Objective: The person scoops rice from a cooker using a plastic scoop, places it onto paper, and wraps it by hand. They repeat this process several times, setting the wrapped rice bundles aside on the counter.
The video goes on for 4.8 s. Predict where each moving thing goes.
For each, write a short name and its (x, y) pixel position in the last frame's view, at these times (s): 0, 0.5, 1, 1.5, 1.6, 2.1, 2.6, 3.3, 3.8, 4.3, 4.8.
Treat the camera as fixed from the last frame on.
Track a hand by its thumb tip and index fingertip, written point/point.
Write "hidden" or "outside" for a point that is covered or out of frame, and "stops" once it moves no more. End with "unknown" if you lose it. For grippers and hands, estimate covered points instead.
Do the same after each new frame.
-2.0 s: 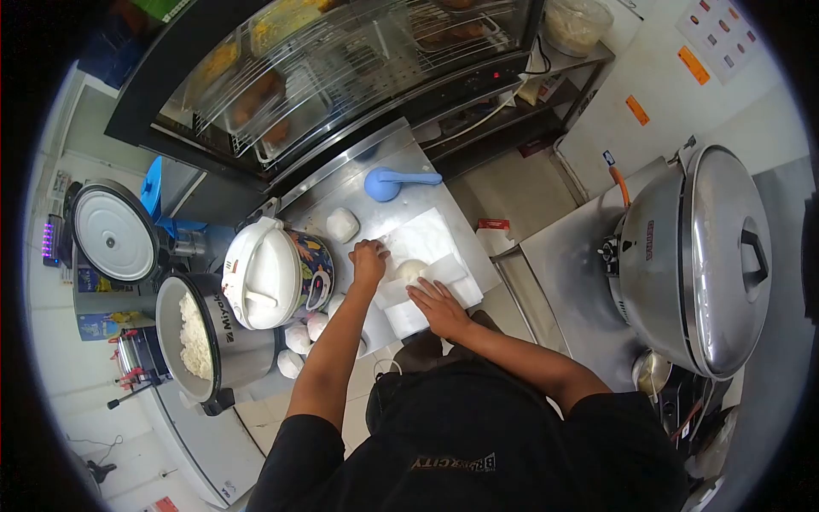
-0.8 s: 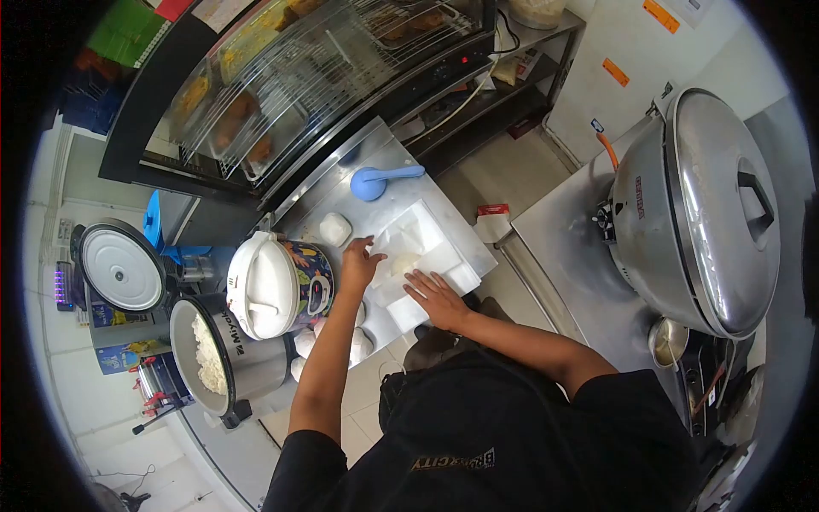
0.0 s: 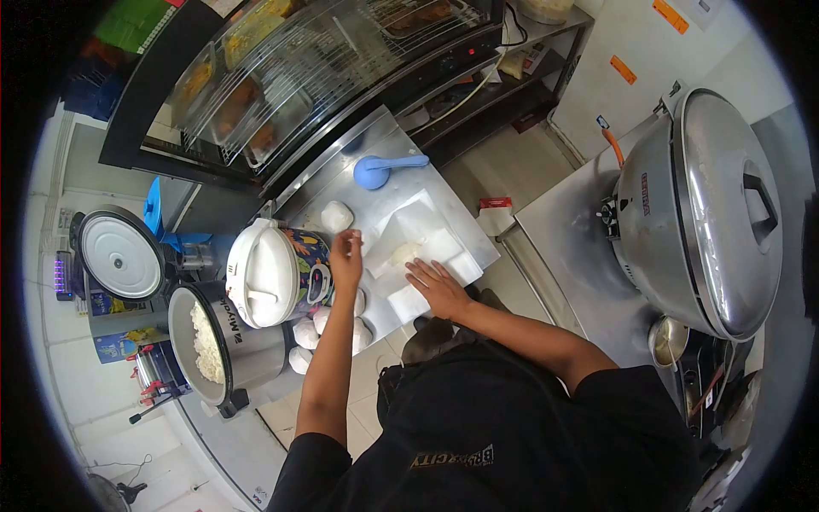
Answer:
left hand: (360, 233)/(358, 231) (284, 500)/(251, 452) (289, 200)/(282, 190) (385, 234)/(376, 226) (386, 234)/(376, 226) (395, 225)/(392, 219) (399, 246)/(402, 237) (385, 249)/(388, 237) (400, 272)/(403, 259) (402, 283)/(406, 261) (363, 360)/(357, 358)
right hand: (431, 292)/(409, 272) (424, 288)/(404, 270) (428, 288)/(407, 269) (432, 289)/(408, 269) (432, 290)/(408, 269) (430, 290)/(407, 269) (417, 210)/(406, 205) (423, 289)/(409, 275) (427, 291)/(411, 272) (435, 270)/(422, 247) (442, 268)/(430, 248)

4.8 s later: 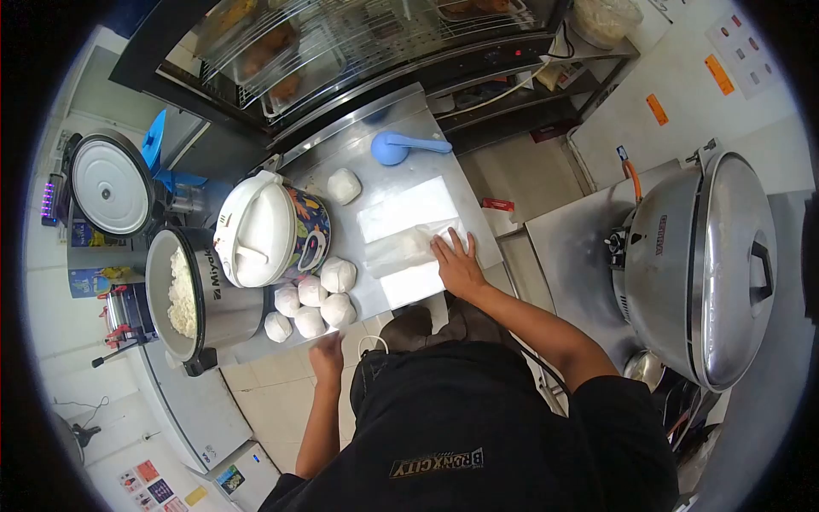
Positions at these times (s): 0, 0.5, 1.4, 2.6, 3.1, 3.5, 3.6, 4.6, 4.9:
white paper wrapper with rice ball: (413, 246) (411, 248) (410, 243) (412, 246) (412, 243) (418, 255) (416, 258) (412, 284) (391, 277)
left hand: (343, 339)/(337, 335) (404, 270)/(394, 234) (390, 256)/(384, 252) (390, 267)/(391, 256) (430, 217)/(397, 225) (438, 254)/(408, 246) (433, 257)/(404, 248) (405, 248)/(408, 258) (366, 247)/(374, 247)
right hand: (444, 260)/(436, 238) (445, 258)/(434, 236) (437, 227)/(442, 227) (445, 260)/(437, 248) (442, 254)/(440, 237) (431, 269)/(436, 239) (426, 274)/(432, 241) (410, 236)/(398, 231) (398, 255)/(390, 255)

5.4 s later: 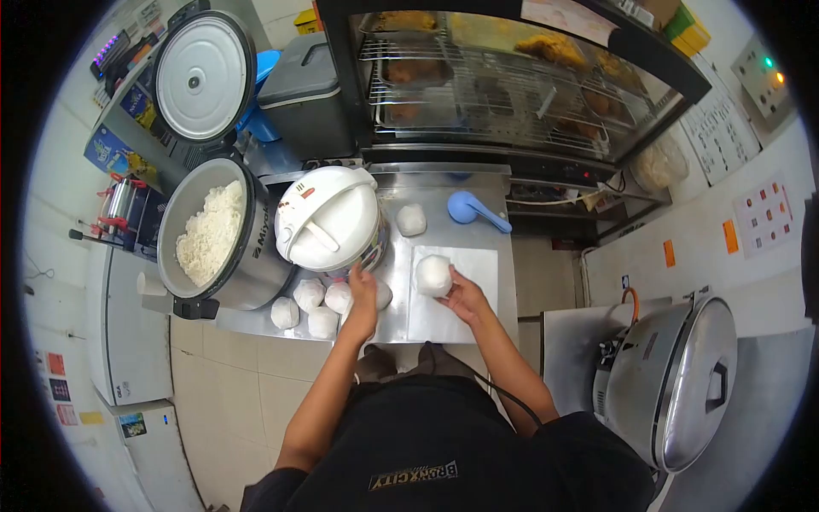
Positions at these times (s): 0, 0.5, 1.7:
white paper wrapper with rice ball: (434, 275) (418, 190) (414, 194)
white paper-wrapped rice bundle: (411, 220) (411, 220) (401, 239)
left hand: (358, 271)/(354, 262) (275, 403)/(275, 401) (295, 395)/(296, 399)
right hand: (450, 263)/(435, 263) (423, 176)/(425, 179) (391, 227)/(420, 205)

